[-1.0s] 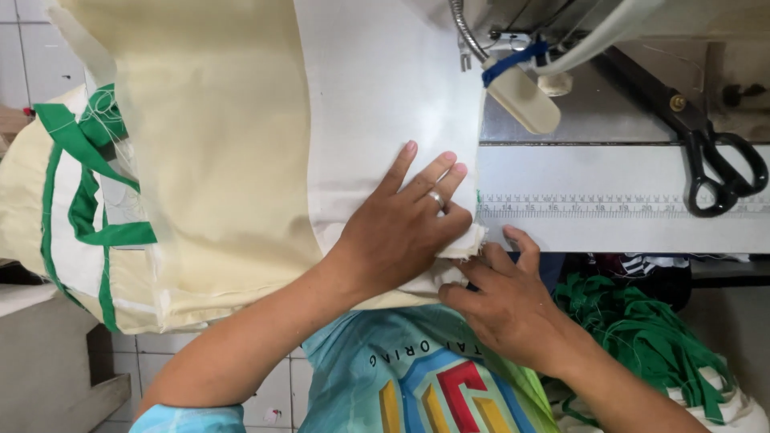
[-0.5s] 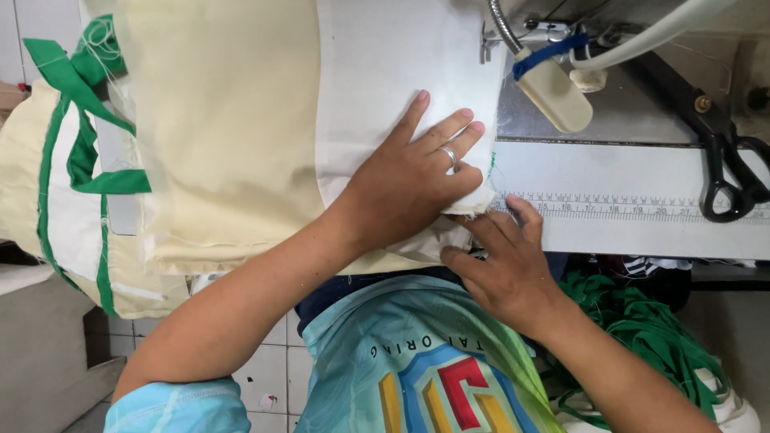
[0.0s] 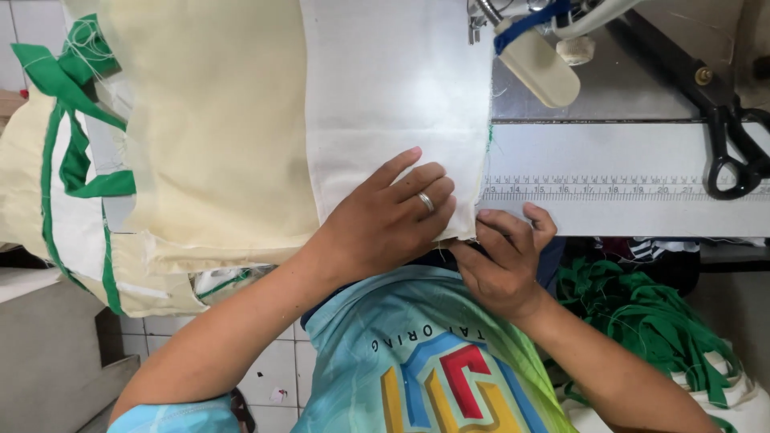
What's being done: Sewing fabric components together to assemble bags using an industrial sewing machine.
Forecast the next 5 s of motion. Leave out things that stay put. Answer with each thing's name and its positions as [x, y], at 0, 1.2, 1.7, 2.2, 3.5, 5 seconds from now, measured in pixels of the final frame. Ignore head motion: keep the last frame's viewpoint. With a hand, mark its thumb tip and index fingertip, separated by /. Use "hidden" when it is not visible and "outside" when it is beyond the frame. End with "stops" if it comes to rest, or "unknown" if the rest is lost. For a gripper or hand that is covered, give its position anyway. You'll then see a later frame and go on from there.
cream and white fabric bag with green handles: [295, 120] [289, 95] [282, 81] [289, 80] [291, 59] [290, 42]
left hand: [445, 213]/[445, 205] [453, 168]/[440, 166] [445, 127]/[467, 96] [437, 140]/[449, 141] [426, 103]/[455, 108] [437, 83]/[453, 72]
right hand: [453, 235]/[449, 246] [469, 177]/[451, 191] [426, 197]/[414, 211] [447, 207]/[444, 222] [463, 161]/[457, 172] [459, 123]/[457, 123]

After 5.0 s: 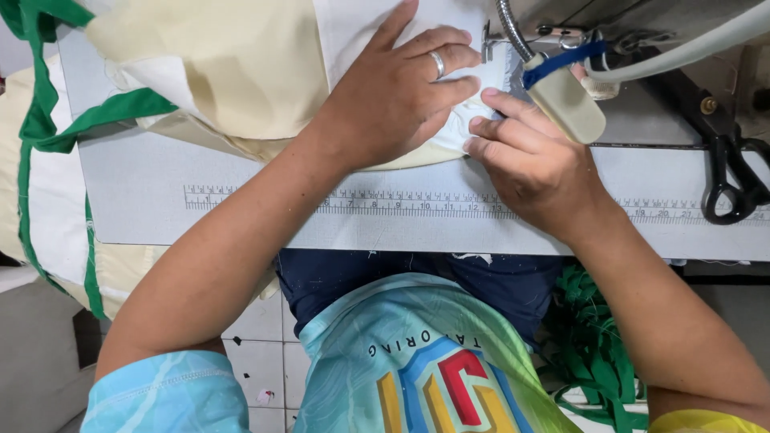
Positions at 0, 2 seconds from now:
cream and white fabric bag with green handles: [303, 51] [276, 4]
left hand: [452, 98]/[469, 88] [448, 73]/[467, 68]
right hand: [476, 143]/[474, 142] [743, 225]/[721, 216]

